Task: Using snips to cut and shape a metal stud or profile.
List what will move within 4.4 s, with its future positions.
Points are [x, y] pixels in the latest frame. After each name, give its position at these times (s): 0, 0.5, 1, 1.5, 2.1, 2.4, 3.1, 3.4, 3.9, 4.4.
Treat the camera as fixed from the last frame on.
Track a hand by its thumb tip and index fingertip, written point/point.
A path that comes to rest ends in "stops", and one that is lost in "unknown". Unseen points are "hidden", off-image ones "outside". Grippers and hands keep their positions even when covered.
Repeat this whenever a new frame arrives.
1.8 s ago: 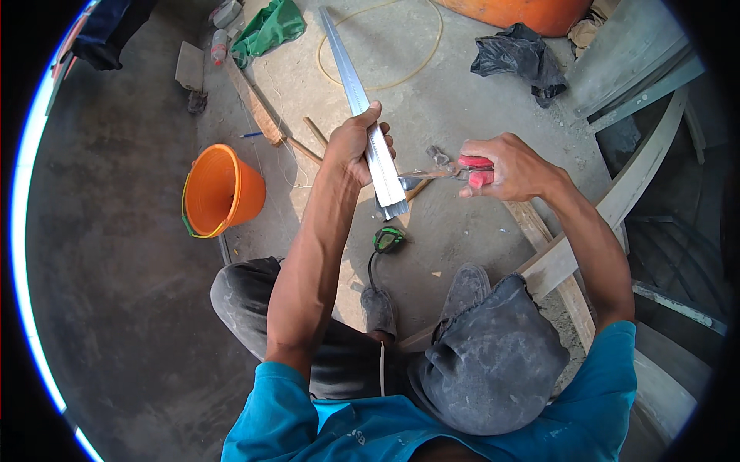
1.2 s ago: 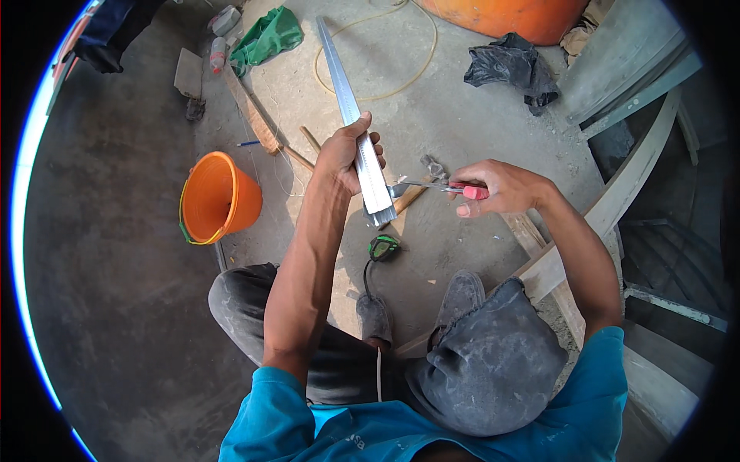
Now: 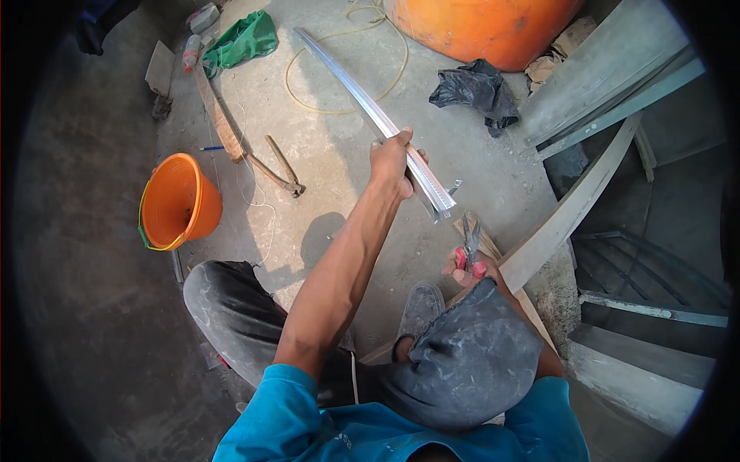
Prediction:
silver metal stud profile: [379, 119] [413, 115] [399, 138] [370, 138] [360, 147] [353, 148] [327, 138] [326, 139] [327, 144] [343, 146]
red-handled tin snips: [471, 249] [501, 251] [488, 256] [442, 253] [418, 224] [443, 221] [394, 233] [394, 231] [416, 225] [443, 223]
left hand: [407, 129]/[405, 142] [466, 138]/[463, 138] [452, 165]/[436, 171] [416, 175]/[400, 178] [400, 179]/[390, 184] [386, 177]/[372, 181] [352, 162]/[352, 167] [352, 161]/[350, 169] [351, 164]/[352, 174] [374, 170]/[366, 167]
right hand: [455, 273]/[453, 257] [482, 260]/[501, 251] [490, 283]/[507, 258] [452, 256]/[435, 223] [412, 240]/[422, 221] [429, 249]/[441, 213] [391, 264]/[400, 221] [392, 263]/[400, 223] [417, 250]/[414, 207] [472, 240]/[463, 196]

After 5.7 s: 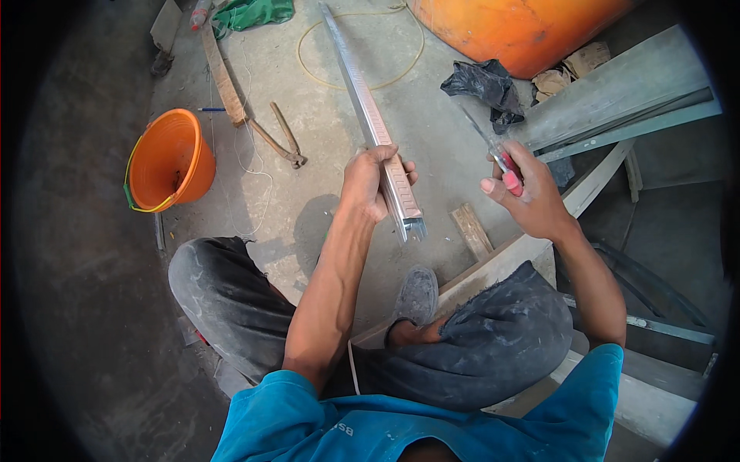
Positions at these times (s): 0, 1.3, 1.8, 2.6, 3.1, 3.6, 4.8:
silver metal stud profile: [373, 121] [378, 123] [407, 111] [386, 95] [414, 114] [428, 128] [484, 192]
red-handled tin snips: [497, 156] [405, 170] [547, 205] [476, 206] [479, 257] [476, 273] [521, 313]
left hand: [395, 151]/[388, 152] [400, 164]/[400, 160] [443, 147]/[439, 149] [385, 110]/[407, 116] [434, 124]/[440, 146] [452, 134]/[457, 154] [525, 227]/[525, 217]
right hand: [476, 200]/[492, 172] [437, 215]/[429, 200] [515, 215]/[519, 201] [469, 217]/[491, 190] [454, 264]/[459, 259] [452, 283]/[454, 281] [513, 299]/[507, 302]

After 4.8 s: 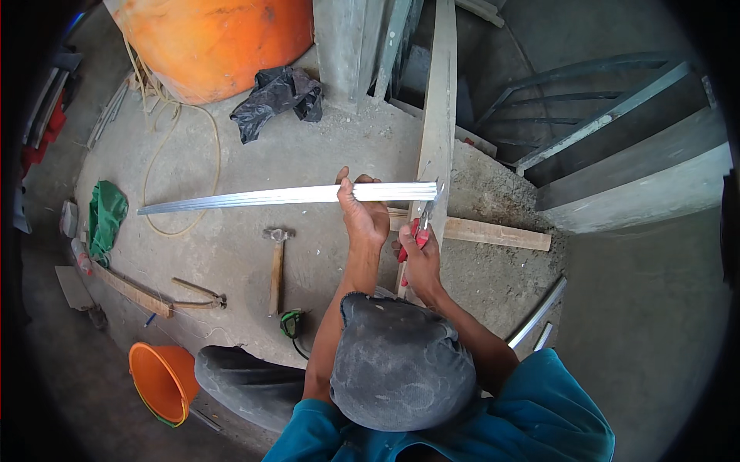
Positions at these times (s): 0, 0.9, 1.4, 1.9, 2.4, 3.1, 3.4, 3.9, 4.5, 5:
silver metal stud profile: [296, 195] [289, 206] [285, 210] [285, 213] [283, 215] [284, 218] [285, 213] [271, 219] [269, 240] [268, 241]
red-handled tin snips: [423, 225] [437, 244] [452, 240] [452, 243] [452, 243] [473, 230] [475, 220] [491, 232] [430, 266] [428, 270]
left hand: [345, 179]/[347, 169] [338, 191]/[341, 180] [336, 197]/[339, 184] [336, 199]/[339, 185] [335, 203]/[338, 188] [337, 208]/[340, 193] [349, 202]/[348, 198] [328, 206]/[333, 203] [303, 226]/[308, 224] [302, 229]/[308, 223]
right hand: [401, 226]/[405, 231] [426, 253]/[421, 252] [441, 261]/[449, 255] [442, 265]/[454, 265] [445, 267]/[460, 269] [485, 250]/[496, 227] [503, 220]/[497, 208] [477, 258]/[479, 252] [423, 288]/[435, 275] [419, 287]/[435, 284]

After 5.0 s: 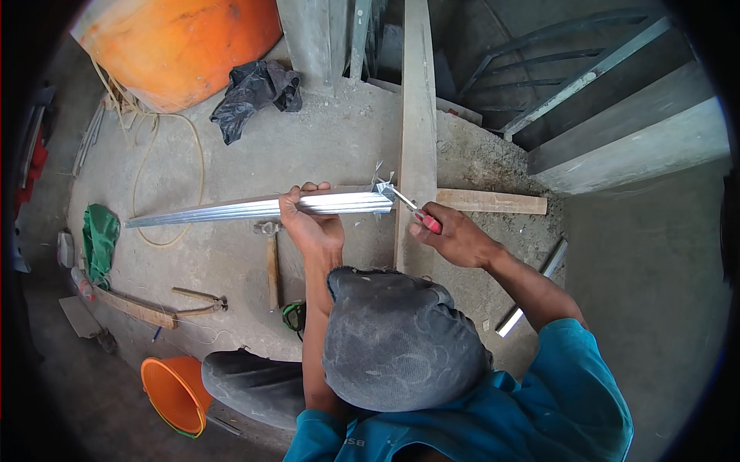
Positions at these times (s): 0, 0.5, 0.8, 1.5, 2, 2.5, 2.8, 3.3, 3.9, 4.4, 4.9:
silver metal stud profile: [264, 209] [262, 212] [256, 207] [262, 167] [266, 169] [267, 169] [266, 168] [265, 174] [268, 173] [261, 192] [262, 195]
red-handled tin snips: [417, 213] [428, 212] [418, 217] [377, 180] [382, 171] [383, 166] [388, 167] [397, 173] [428, 168] [420, 188] [488, 159]
left hand: [294, 192]/[299, 188] [290, 195]/[294, 193] [280, 188]/[283, 183] [269, 144]/[282, 140] [278, 144]/[294, 134] [280, 144]/[299, 136] [282, 141]/[295, 139] [279, 148]/[290, 148] [277, 149]/[293, 146] [263, 172]/[287, 163] [279, 172]/[288, 175]
right hand: [411, 228]/[427, 228] [421, 229]/[419, 232] [409, 241]/[410, 237] [354, 201]/[365, 182] [353, 177]/[362, 170] [361, 164]/[361, 171] [364, 167]/[366, 177] [378, 181]/[381, 185] [403, 174]/[408, 176] [422, 219]/[410, 215] [477, 164]/[474, 161]

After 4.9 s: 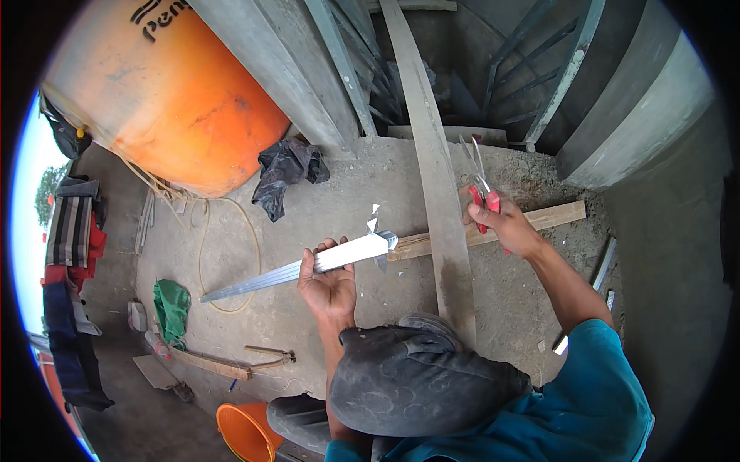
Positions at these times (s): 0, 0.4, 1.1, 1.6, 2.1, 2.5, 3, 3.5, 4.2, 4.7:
silver metal stud profile: [296, 270] [300, 274] [299, 280] [288, 281] [283, 283] [289, 283] [275, 262] [271, 257] [290, 241] [281, 217]
red-handled tin snips: [483, 191] [443, 243] [512, 191] [412, 230] [408, 229] [464, 180] [420, 278] [400, 245] [435, 252] [470, 200]
left hand: [305, 250]/[314, 249] [318, 253]/[323, 255] [329, 256]/[330, 258] [300, 260]/[307, 260] [296, 260]/[304, 261] [307, 260]/[309, 263] [284, 239]/[294, 241] [282, 229]/[292, 229] [312, 218]/[317, 222] [294, 188]/[300, 190]
right hand: [471, 201]/[474, 195] [448, 265]/[454, 240] [497, 207]/[477, 211] [416, 261]/[415, 243] [409, 262]/[418, 241] [451, 201]/[444, 198] [420, 298]/[415, 276] [388, 264]/[396, 235] [432, 268]/[429, 250] [450, 222]/[449, 203]

